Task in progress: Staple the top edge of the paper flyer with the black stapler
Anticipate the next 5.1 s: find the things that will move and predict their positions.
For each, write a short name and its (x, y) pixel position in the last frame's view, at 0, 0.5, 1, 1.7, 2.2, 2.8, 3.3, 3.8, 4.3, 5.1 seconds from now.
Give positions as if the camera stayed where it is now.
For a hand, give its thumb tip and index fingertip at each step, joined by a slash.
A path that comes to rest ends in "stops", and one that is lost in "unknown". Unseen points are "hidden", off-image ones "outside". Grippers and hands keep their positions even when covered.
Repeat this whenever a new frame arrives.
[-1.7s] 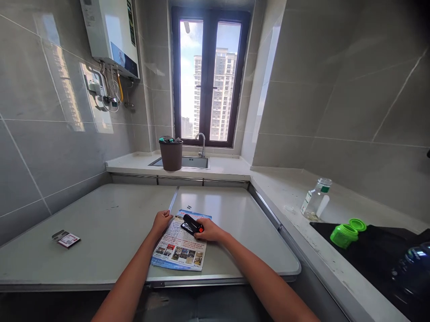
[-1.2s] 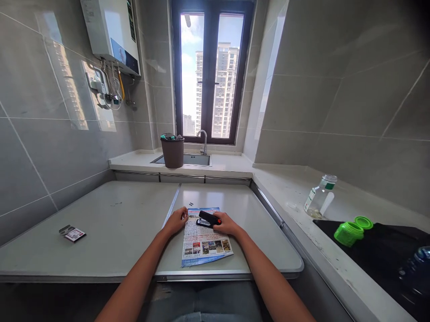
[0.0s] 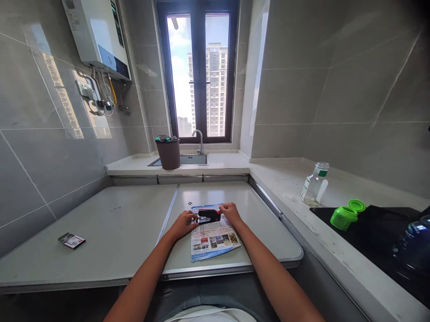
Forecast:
black stapler: (208, 216) (207, 215) (203, 213) (203, 213) (213, 207) (209, 215) (212, 213) (212, 213) (212, 213) (206, 214)
left hand: (198, 224)/(199, 220) (197, 221)/(198, 220) (193, 210)/(192, 211) (192, 213)/(193, 213) (190, 209)/(192, 208) (194, 215)/(194, 214) (197, 224)/(195, 228) (197, 225)/(195, 232) (197, 221)/(194, 230) (195, 216)/(198, 223)
right hand: (218, 206)/(219, 215) (208, 219)/(209, 212) (208, 218)/(206, 212) (212, 214)/(201, 212) (213, 210)/(215, 207) (209, 213)/(210, 211) (197, 230)/(194, 224) (197, 229)/(195, 227) (199, 225)/(196, 225) (204, 215)/(203, 218)

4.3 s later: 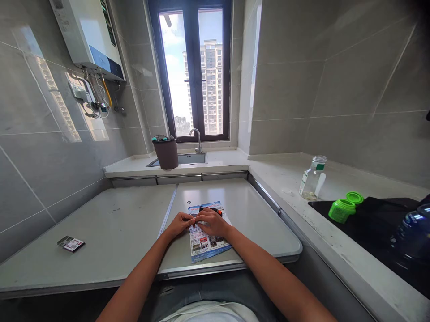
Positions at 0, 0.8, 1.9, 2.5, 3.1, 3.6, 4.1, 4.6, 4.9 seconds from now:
left hand: (196, 220)/(193, 229) (193, 214)/(197, 222) (188, 207)/(191, 208) (187, 210)/(187, 208) (191, 214)/(193, 215) (192, 215)/(195, 217) stops
right hand: (198, 224)/(194, 224) (203, 214)/(201, 216) (231, 204)/(228, 201) (210, 207)/(211, 207) (208, 218)/(206, 210) (208, 218)/(206, 210) (208, 218)/(205, 210) (208, 218)/(205, 210) (210, 212)/(209, 206)

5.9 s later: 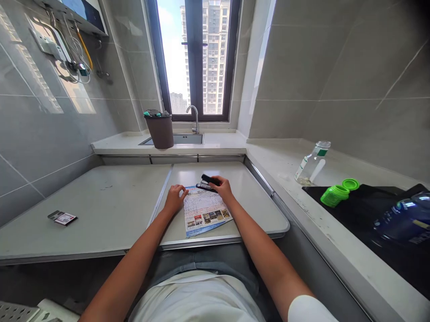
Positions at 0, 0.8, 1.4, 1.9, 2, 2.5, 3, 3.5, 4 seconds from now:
black stapler: (209, 183) (231, 195) (228, 194) (225, 195) (225, 195) (224, 195) (223, 197) (232, 193) (203, 198)
printed paper flyer: (205, 210) (198, 208) stops
right hand: (208, 184)/(209, 180) (232, 197)/(229, 190) (229, 197)/(223, 190) (228, 196)/(219, 190) (229, 196)/(220, 190) (230, 197)/(217, 191) (229, 200)/(216, 194) (241, 197)/(230, 184) (208, 204)/(201, 190)

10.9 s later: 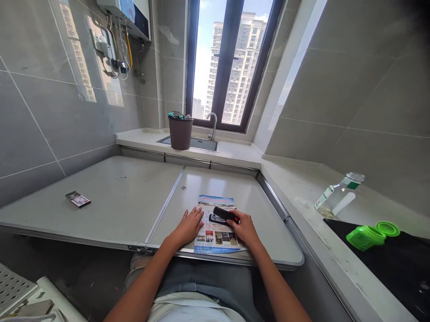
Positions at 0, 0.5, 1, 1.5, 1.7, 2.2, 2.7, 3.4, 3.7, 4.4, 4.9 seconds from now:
black stapler: (224, 216) (220, 215) (217, 214) (209, 213) (219, 210) (222, 215) (222, 215) (222, 215) (222, 215) (218, 212) (216, 212)
left hand: (201, 222)/(205, 213) (204, 221)/(206, 213) (199, 210)/(201, 211) (194, 206)/(195, 204) (189, 204)/(189, 207) (203, 204)/(209, 208) (204, 198)/(208, 197) (185, 190)/(184, 193) (192, 192)/(194, 194) (202, 210)/(203, 209) (202, 211)/(203, 210)
right hand: (227, 219)/(224, 212) (228, 213)/(223, 210) (219, 216)/(218, 209) (217, 220)/(207, 215) (221, 214)/(221, 208) (211, 218)/(208, 209) (219, 212)/(215, 210) (238, 197)/(235, 195) (224, 198)/(222, 199) (218, 216)/(213, 205) (216, 217)/(211, 206)

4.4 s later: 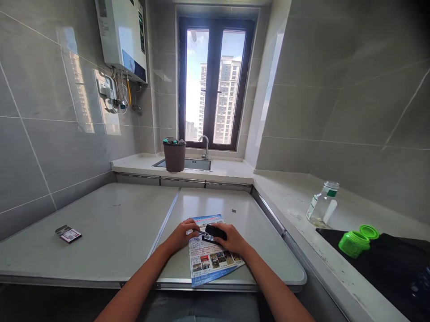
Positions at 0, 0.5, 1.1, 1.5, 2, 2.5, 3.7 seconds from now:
black stapler: (215, 233) (212, 234) (215, 232) (216, 230) (211, 232) (240, 219) (230, 235)
printed paper flyer: (213, 250) (213, 250) (213, 250) (213, 250) (213, 250) (211, 247) (209, 242)
left hand: (199, 233)/(200, 232) (199, 234)/(200, 233) (200, 235)/(201, 235) (199, 231)/(199, 230) (200, 230)/(199, 230) (196, 229)/(198, 224) (192, 226)/(194, 222)
right hand: (216, 238)/(210, 226) (214, 240)/(208, 227) (214, 235)/(211, 224) (214, 232)/(212, 222) (210, 237)/(208, 223) (239, 219)/(241, 213) (235, 233)/(223, 230)

